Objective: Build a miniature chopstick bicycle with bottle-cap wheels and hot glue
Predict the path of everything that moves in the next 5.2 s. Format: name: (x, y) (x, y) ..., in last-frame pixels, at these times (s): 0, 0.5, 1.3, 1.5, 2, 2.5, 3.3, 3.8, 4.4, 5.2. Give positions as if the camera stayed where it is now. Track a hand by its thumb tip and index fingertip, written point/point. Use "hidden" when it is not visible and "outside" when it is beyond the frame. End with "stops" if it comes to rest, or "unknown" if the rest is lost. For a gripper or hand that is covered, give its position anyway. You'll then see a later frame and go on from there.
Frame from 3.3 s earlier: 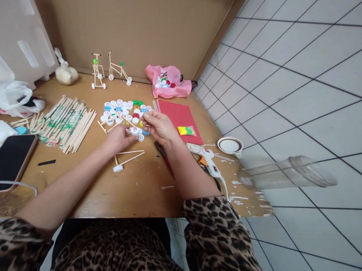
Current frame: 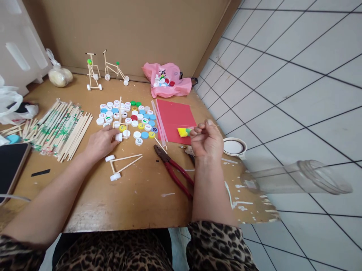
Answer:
left hand: (116, 138)/(118, 135) (117, 140)/(119, 134) (119, 140)/(121, 136) (120, 140)/(121, 136) (120, 140)/(121, 137) (120, 137)/(120, 133) (117, 136)/(110, 136) (101, 132)/(103, 134) (107, 135)/(110, 139) (99, 142)/(103, 145)
right hand: (201, 115)/(207, 124) (200, 114)/(204, 124) (136, 131)/(130, 125) (133, 129)/(129, 128) (141, 113)/(143, 116) (157, 108)/(166, 114) (132, 139)/(127, 139) (123, 147)/(126, 143) (129, 140)/(127, 141) (124, 148)/(121, 147)

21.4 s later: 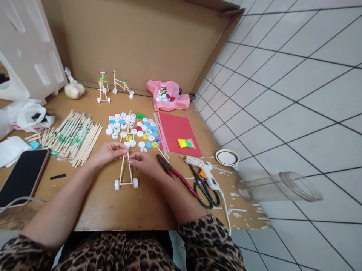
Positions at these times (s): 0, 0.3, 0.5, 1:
right hand: (123, 161)/(128, 162) (132, 150)/(134, 151) (139, 131)/(140, 134) (127, 113)/(132, 121)

